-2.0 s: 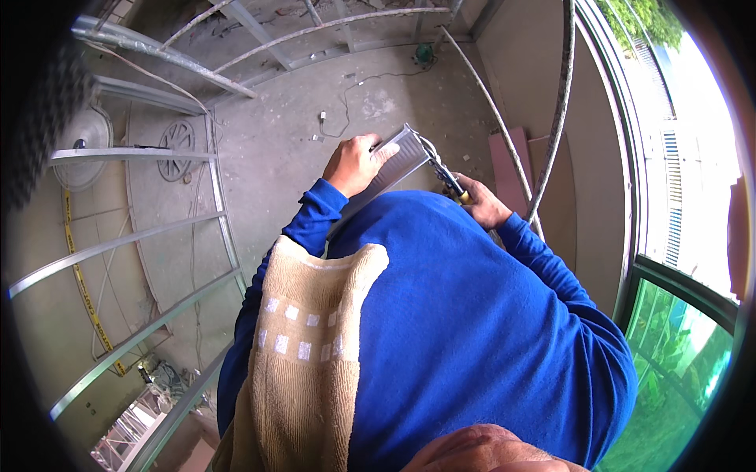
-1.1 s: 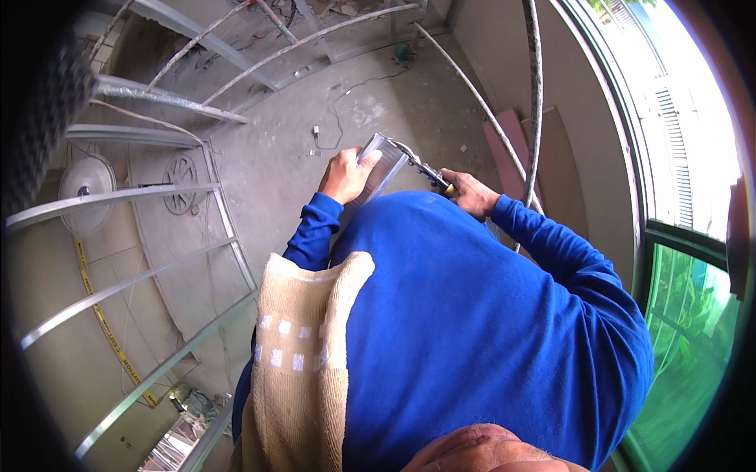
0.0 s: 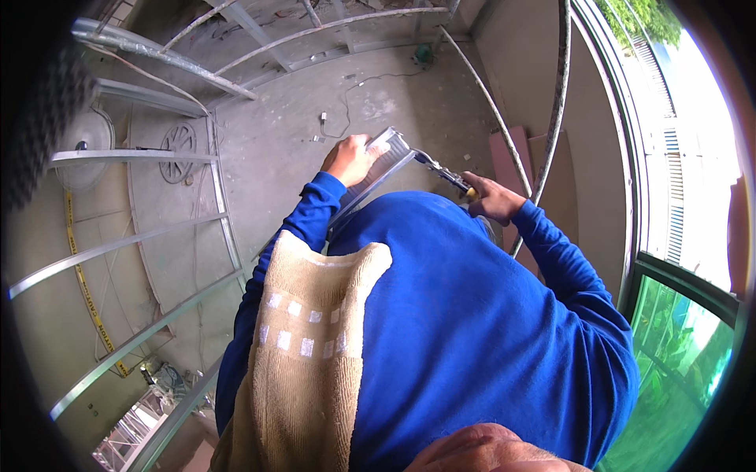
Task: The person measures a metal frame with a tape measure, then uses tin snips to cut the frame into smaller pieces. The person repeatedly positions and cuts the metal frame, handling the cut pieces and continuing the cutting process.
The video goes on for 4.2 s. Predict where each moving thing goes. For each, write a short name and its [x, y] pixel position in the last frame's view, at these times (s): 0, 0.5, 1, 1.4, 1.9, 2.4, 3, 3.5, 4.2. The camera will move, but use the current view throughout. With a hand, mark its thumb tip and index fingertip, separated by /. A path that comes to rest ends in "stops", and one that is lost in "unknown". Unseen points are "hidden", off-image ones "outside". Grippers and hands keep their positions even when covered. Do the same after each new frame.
silver metal stud channel: [364, 186] [363, 190] [362, 188] [362, 188] [363, 186] [361, 181] [370, 182] [361, 184] [387, 137]
yellow-handled tin snips: [452, 179] [458, 159] [447, 178] [441, 177] [438, 175] [437, 172] [440, 172] [440, 169] [435, 103]
left hand: [388, 146]/[365, 150] [394, 153]/[369, 154] [393, 151]/[371, 153] [395, 151]/[370, 153] [399, 148]/[376, 146] [403, 144]/[386, 143] [412, 152]/[391, 149] [394, 165]/[389, 178] [387, 110]/[389, 106]
right hand: [470, 209]/[462, 181] [480, 182]/[469, 156] [463, 210]/[450, 187] [454, 209]/[443, 189] [447, 205]/[439, 188] [445, 200]/[445, 187] [437, 201]/[431, 168] [451, 198]/[448, 180] [407, 138]/[422, 99]

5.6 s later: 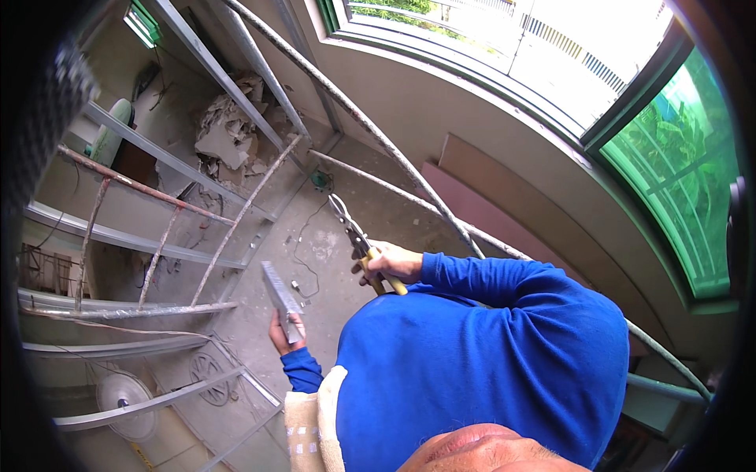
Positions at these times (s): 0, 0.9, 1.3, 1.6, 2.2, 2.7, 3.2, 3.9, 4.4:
silver metal stud channel: [282, 300] [219, 271] [191, 289] [190, 290] [192, 291] [200, 297] [199, 295] [209, 292] [209, 290]
yellow-handled tin snips: [361, 243] [343, 271] [343, 279] [339, 289] [330, 288] [330, 289] [333, 291] stops
left hand: [272, 308]/[279, 301] [217, 274]/[221, 268] [201, 291]/[199, 286] [205, 295]/[201, 289] [209, 289]/[204, 290] [217, 291]/[210, 294] [231, 284]/[214, 298] [225, 282]/[220, 290] [231, 280]/[222, 291]
right hand: [366, 273]/[351, 259] [380, 296]/[338, 287] [374, 292]/[347, 289] [371, 300]/[348, 299] stops

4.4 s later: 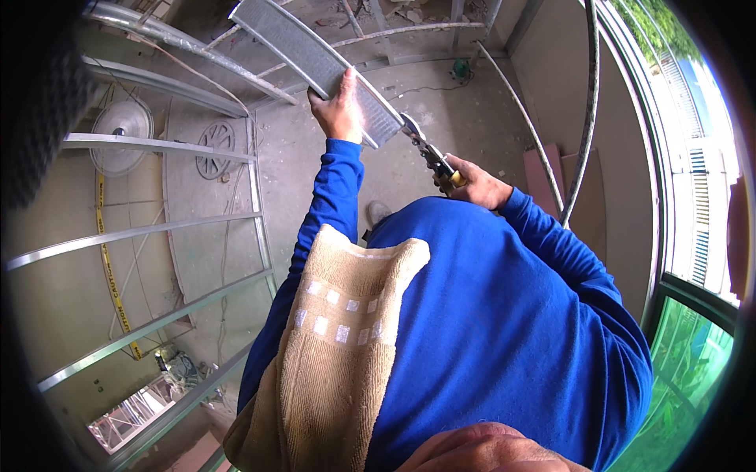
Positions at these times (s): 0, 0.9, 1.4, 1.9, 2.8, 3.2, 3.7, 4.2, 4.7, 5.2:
silver metal stud channel: [314, 64] [314, 59] [306, 48] [305, 46] [292, 48] [292, 50] [299, 51] [333, 36] [357, 43] [372, 45]
left hand: [349, 71]/[324, 75] [351, 70]/[323, 72] [349, 62]/[319, 62] [345, 62]/[316, 60] [335, 63]/[302, 62] [336, 61]/[303, 60] [355, 67]/[326, 69] [375, 68]/[353, 64] [392, 79]/[365, 67] [400, 86]/[377, 71]
right hand: [450, 196]/[436, 178] [449, 197]/[435, 177] [451, 192]/[441, 174] [451, 192]/[436, 174] [448, 189]/[436, 175] [452, 187]/[441, 174] [449, 184]/[439, 168] [461, 190]/[437, 174] [466, 193]/[442, 178] [466, 197]/[448, 187]

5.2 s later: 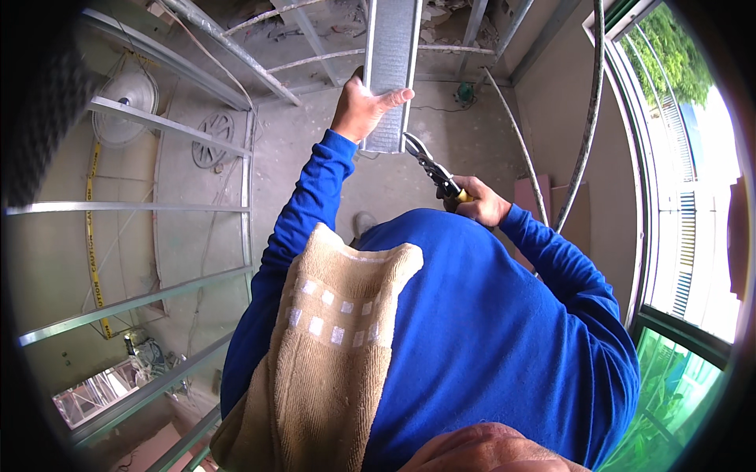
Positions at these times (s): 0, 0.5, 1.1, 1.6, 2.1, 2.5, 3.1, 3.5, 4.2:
silver metal stud channel: [391, 53] [428, 71] [451, 88] [438, 84] [438, 87] [438, 90] [439, 92] [435, 93] [436, 98]
yellow-handled tin snips: [442, 177] [442, 187] [442, 189] [439, 187] [438, 186] [436, 186] stops
left hand: [412, 96]/[391, 79] [422, 118]/[405, 89] [433, 136]/[411, 101] [430, 132]/[405, 103] [427, 136]/[402, 109] [427, 135]/[399, 110] [427, 140]/[404, 114] [428, 139]/[394, 113] [425, 140]/[400, 119]

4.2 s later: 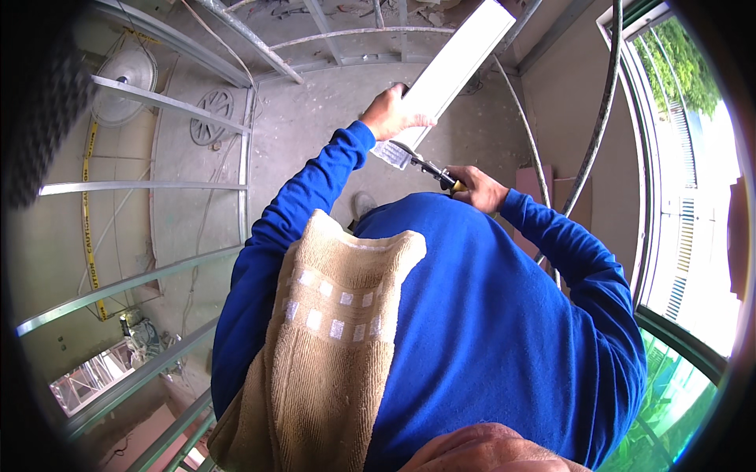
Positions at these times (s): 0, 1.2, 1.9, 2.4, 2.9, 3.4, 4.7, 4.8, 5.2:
silver metal stud channel: [444, 80] [442, 88] [440, 94] [439, 89] [442, 84] [449, 84] [442, 93] [441, 90] [352, 45]
yellow-handled tin snips: [435, 172] [435, 177] [435, 180] [436, 183] [435, 177] [436, 176] [438, 175] [442, 172] [468, 168]
left hand: [431, 122]/[405, 100] [418, 88]/[414, 109] [412, 88]/[414, 115] [414, 88]/[412, 112] [418, 82]/[422, 100] [423, 78]/[427, 96] [422, 89]/[424, 105] [420, 91]/[426, 107] [375, 67]/[363, 73]
right hand: [454, 198]/[446, 183] [455, 202]/[448, 190] [457, 207]/[449, 195] [458, 209]/[446, 196] [453, 203]/[442, 190] [454, 202]/[439, 188] [455, 198]/[445, 188] [462, 196]/[447, 178] [485, 202]/[469, 173]

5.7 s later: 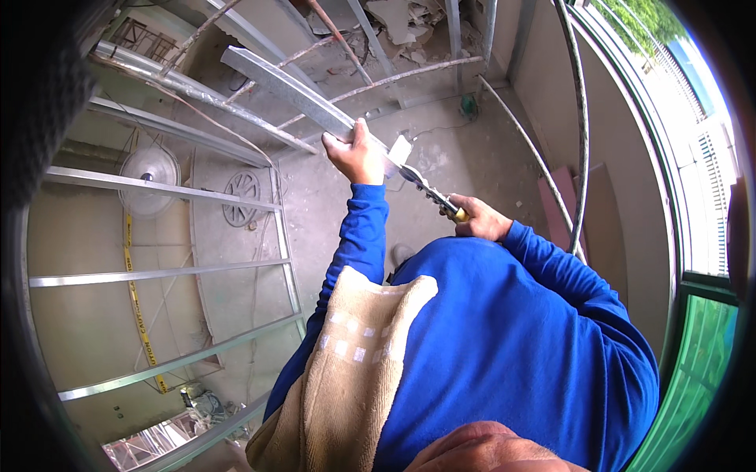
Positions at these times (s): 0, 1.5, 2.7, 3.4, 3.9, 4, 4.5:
silver metal stud channel: [317, 109] [324, 81] [338, 96] [444, 110] [393, 190] [390, 193] [375, 182]
yellow-handled tin snips: [438, 198] [436, 198] [473, 181] [504, 73] [423, 183] [429, 184] [522, 162]
left hand: [359, 118]/[344, 131] [371, 115]/[356, 124] [336, 149]/[349, 139] [417, 171]/[422, 148] [402, 155]/[436, 168] [395, 154]/[429, 162] [347, 147]/[389, 158]
right hand: [461, 229]/[445, 210] [450, 228]/[444, 216] [466, 206]/[461, 184] [466, 106]/[463, 83] [419, 204]/[414, 163] [415, 216]/[418, 161] [499, 188]/[507, 154]

